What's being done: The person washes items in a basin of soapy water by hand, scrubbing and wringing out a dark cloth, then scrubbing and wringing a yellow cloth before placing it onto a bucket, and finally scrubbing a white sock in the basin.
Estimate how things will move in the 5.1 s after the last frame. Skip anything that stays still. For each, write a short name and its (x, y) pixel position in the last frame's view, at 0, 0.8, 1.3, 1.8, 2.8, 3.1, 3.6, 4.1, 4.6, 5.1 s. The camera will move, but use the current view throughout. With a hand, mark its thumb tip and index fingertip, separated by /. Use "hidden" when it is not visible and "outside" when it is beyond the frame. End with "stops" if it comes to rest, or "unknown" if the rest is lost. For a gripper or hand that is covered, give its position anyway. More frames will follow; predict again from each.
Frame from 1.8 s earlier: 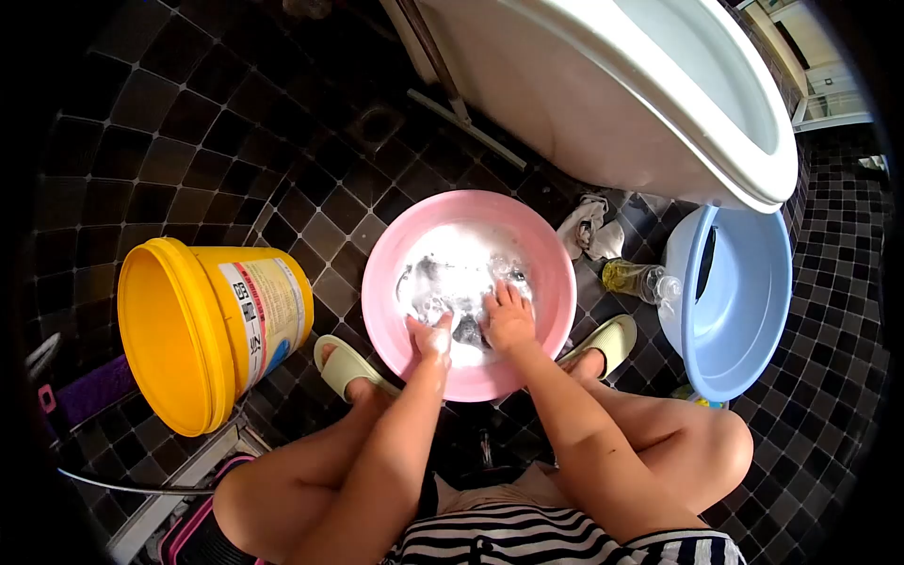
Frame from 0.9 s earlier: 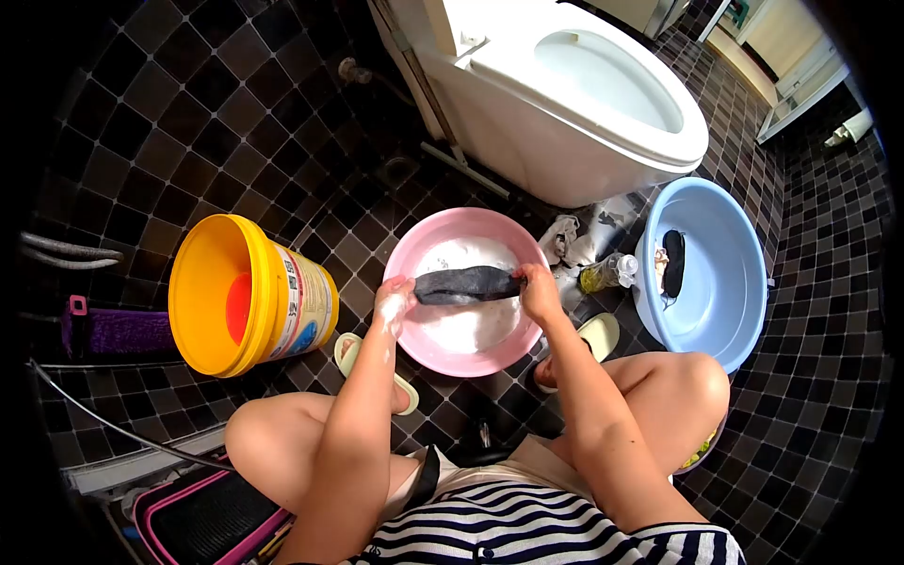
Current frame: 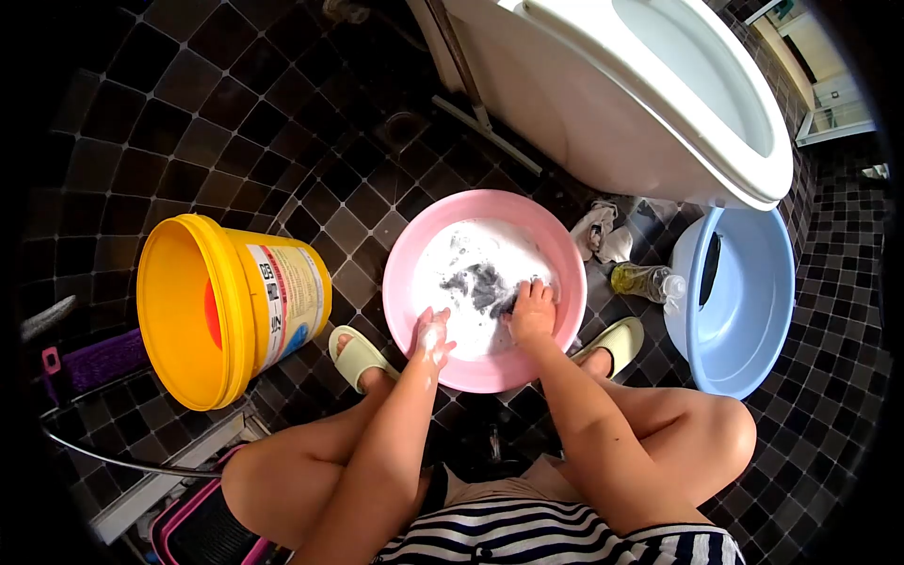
two-sided dark gray and yellow cloth: (484, 290) (442, 314) (468, 286) (444, 301) (463, 300) (453, 291) (443, 298) (459, 273) (440, 294) (470, 302)
left hand: (448, 310)/(430, 310) (439, 287)/(458, 287) (432, 281)/(432, 285) (425, 281)/(446, 279) (431, 287)/(437, 288) (435, 274)/(449, 277) (431, 274)/(453, 274) (429, 275)/(428, 279) (428, 275)/(450, 275) (452, 272)/(462, 275)
right hand: (510, 317)/(523, 282) (436, 321)/(448, 324) (495, 311)/(512, 283) (453, 321)/(442, 294) (500, 316)/(493, 289) (459, 300)/(454, 285) (437, 300)/(450, 295) (491, 318)/(490, 288) (429, 342)/(423, 324) (478, 267)/(483, 273)

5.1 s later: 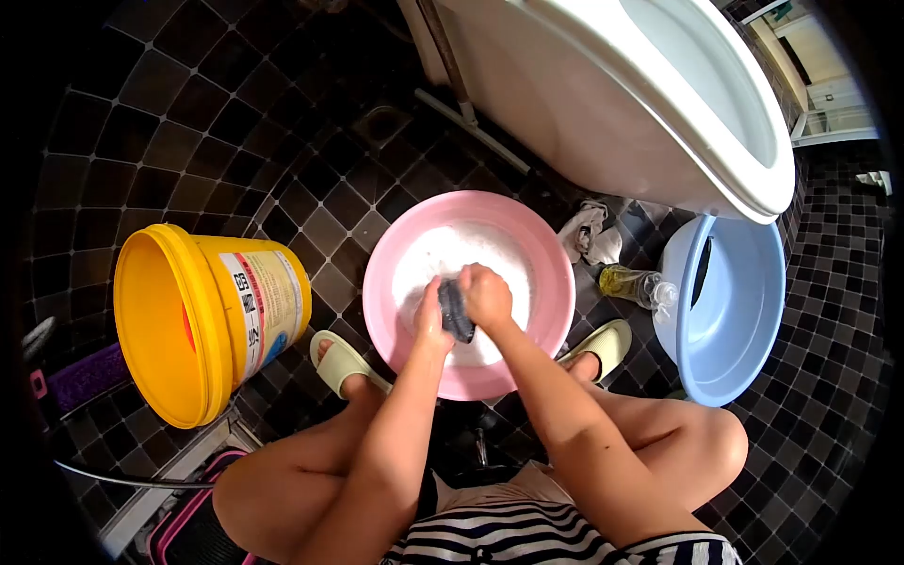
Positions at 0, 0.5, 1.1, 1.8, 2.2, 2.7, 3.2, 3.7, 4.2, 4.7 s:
two-sided dark gray and yellow cloth: (453, 308) (452, 294) (429, 311) (452, 291) (436, 288) (429, 301) (446, 295) (420, 305) (460, 306) (449, 298)
left hand: (434, 277)/(445, 279) (411, 281)/(416, 281) (410, 290)/(430, 287) (417, 289)/(417, 288) (417, 280)/(431, 282) (417, 279)/(437, 278) (417, 286)/(418, 287) (412, 280)/(435, 280) (436, 271)/(455, 275) (418, 282)/(427, 281)
right hand: (462, 272)/(467, 278) (492, 312)/(489, 302) (398, 345)/(405, 340) (492, 316)/(476, 294) (435, 323)/(435, 304) (423, 296)/(435, 297) (478, 322)/(476, 290) (412, 346)/(402, 327) (462, 263)/(472, 265) (490, 307)/(492, 279)

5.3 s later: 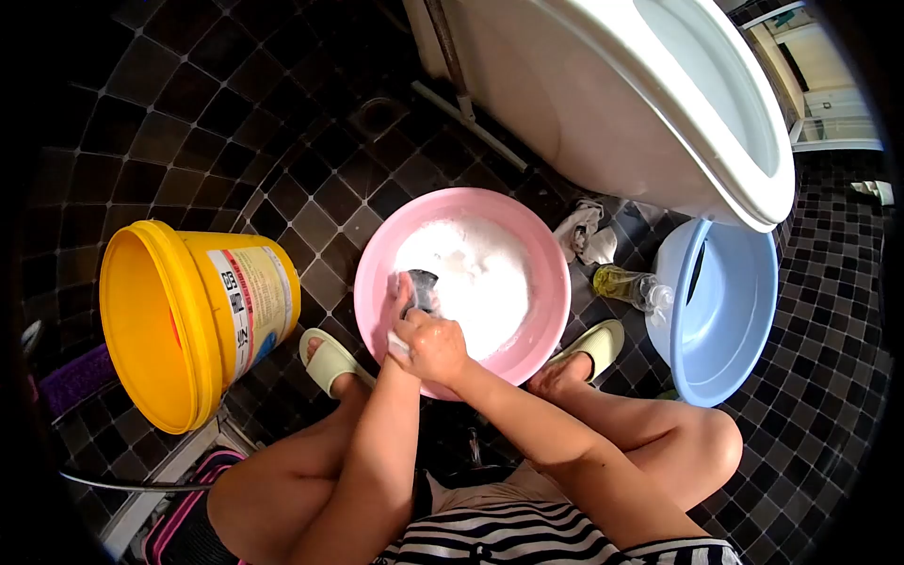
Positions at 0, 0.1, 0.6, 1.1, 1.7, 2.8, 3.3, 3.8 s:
two-sided dark gray and yellow cloth: (420, 297) (421, 293) (441, 277) (434, 293) (444, 284) (444, 308) (446, 281) (403, 312)
left hand: (403, 272)/(422, 273) (405, 271)/(427, 268) (391, 257)/(399, 257) (414, 293)/(407, 285) (404, 294)/(403, 286) (429, 274)/(440, 277) (404, 287)/(401, 287) (389, 275)/(409, 284)
right hand: (391, 344)/(401, 332) (401, 323)/(413, 314) (493, 268)/(500, 261) (479, 308)/(473, 278) (488, 327)/(475, 306) (445, 278)/(455, 278) (482, 328)/(481, 304) (386, 375)/(383, 360)

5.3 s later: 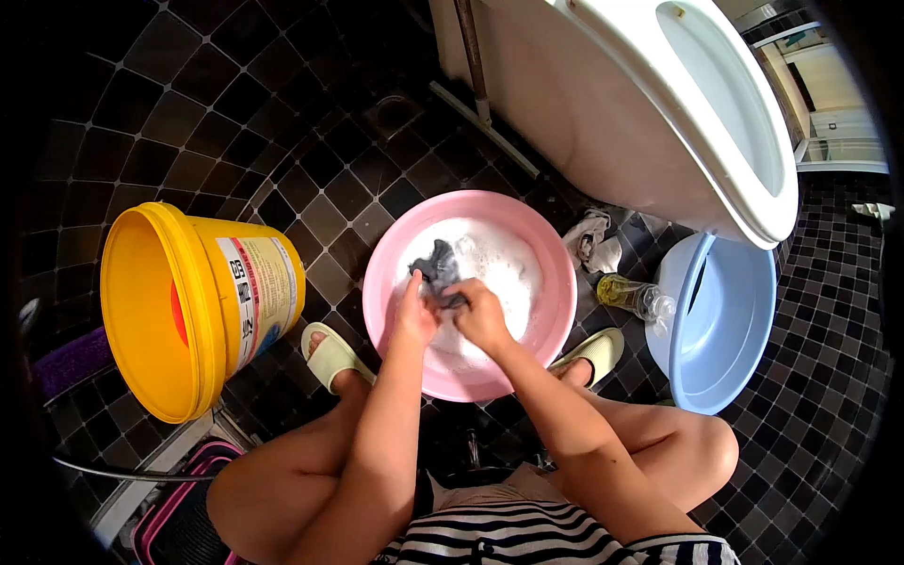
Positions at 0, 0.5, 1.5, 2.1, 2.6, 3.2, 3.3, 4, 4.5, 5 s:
two-sided dark gray and yellow cloth: (441, 275) (430, 304) (447, 300) (438, 293) (437, 301) (445, 299) (461, 309) (441, 285) (409, 313) (447, 317)
left hand: (417, 271)/(435, 279) (413, 270)/(425, 285) (416, 284)/(401, 278) (393, 286)/(406, 295) (424, 277)/(443, 277) (437, 291)/(451, 288) (447, 292)/(455, 285) (418, 281)/(427, 281) (406, 280)/(430, 281) (433, 284)/(447, 289)
right hand: (457, 304)/(451, 292) (390, 338)/(399, 334) (477, 331)/(483, 294) (495, 326)/(491, 305) (437, 351)/(431, 322) (446, 299)/(457, 297) (475, 279)/(480, 280) (464, 304)/(463, 280) (390, 369)/(400, 360) (449, 283)/(460, 294)

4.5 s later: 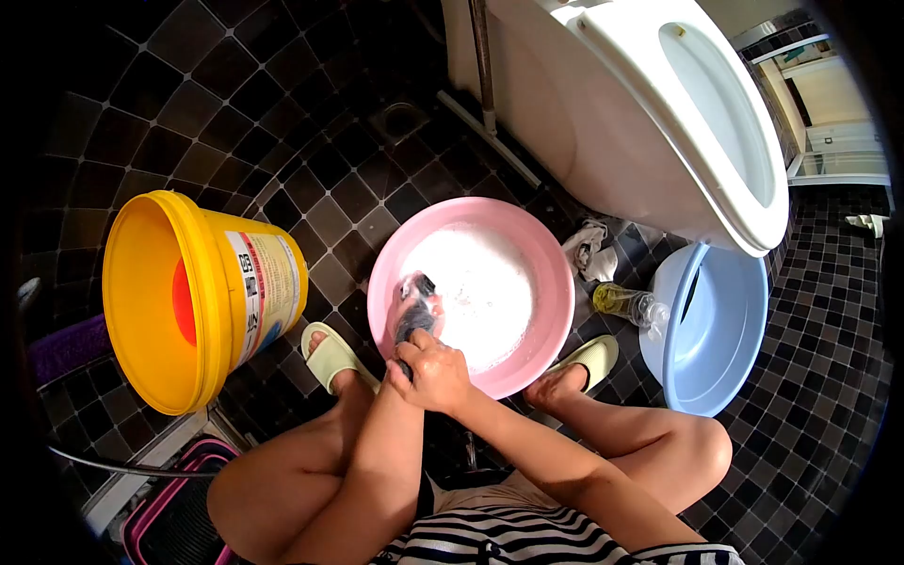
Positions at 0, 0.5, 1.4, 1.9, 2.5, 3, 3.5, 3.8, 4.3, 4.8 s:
two-sided dark gray and yellow cloth: (414, 314) (449, 319) (429, 310) (431, 323) (457, 299) (437, 303) (431, 314) (455, 317) (453, 307) (419, 316)
left hand: (411, 281)/(434, 283) (436, 287)/(450, 292) (414, 279)/(440, 287) (430, 287)/(444, 285) (406, 288)/(419, 289) (413, 284)/(427, 286) (430, 278)/(454, 286) (444, 286)/(453, 293) (422, 295)/(418, 294) (416, 277)/(431, 285)
right hand: (395, 367)/(405, 359) (453, 286)/(463, 297) (430, 354)/(425, 312) (420, 340)/(434, 339) (491, 294)/(500, 288) (445, 325)/(443, 295) (419, 328)/(432, 328) (466, 286)/(473, 297) (472, 323)/(476, 308) (401, 370)/(401, 358)

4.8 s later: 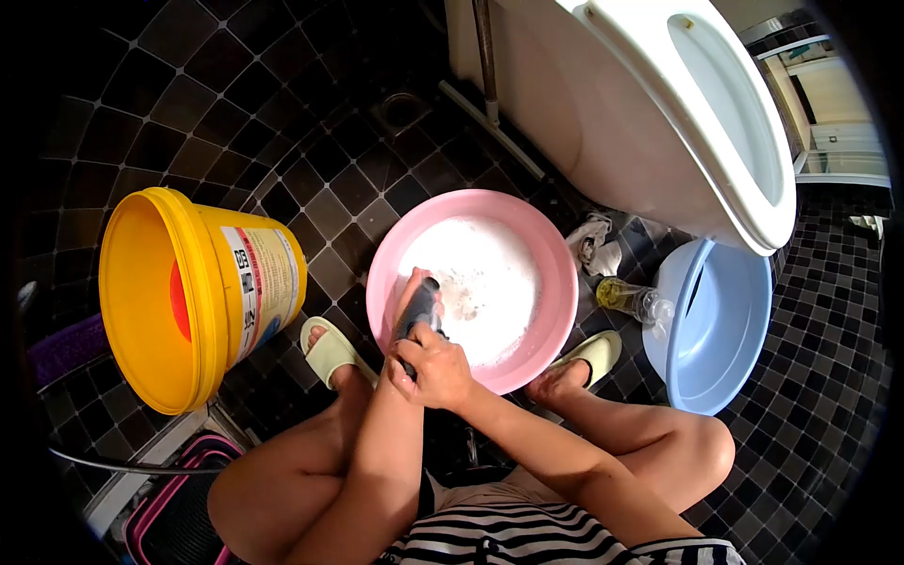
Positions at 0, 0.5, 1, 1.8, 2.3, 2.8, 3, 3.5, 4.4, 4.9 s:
two-sided dark gray and yellow cloth: (420, 311) (462, 317) (457, 303) (477, 330) (466, 362) (472, 326) (483, 324) (478, 303) (465, 274) (450, 283)
left hand: (416, 271)/(431, 279) (451, 286)/(462, 289) (427, 273)/(445, 283) (453, 338)/(447, 312) (477, 374)/(456, 330) (385, 347)/(374, 310) (382, 344)/(379, 320) (356, 321)/(330, 297) (449, 318)/(436, 268) (433, 318)/(439, 277)
right hand: (401, 367)/(401, 355) (470, 280)/(475, 290) (468, 327)/(474, 289) (523, 319)/(508, 317) (491, 357)/(496, 335) (549, 310)/(540, 297) (574, 298)/(568, 285) (558, 297)/(562, 281) (488, 310)/(484, 277) (492, 311)/(490, 299)

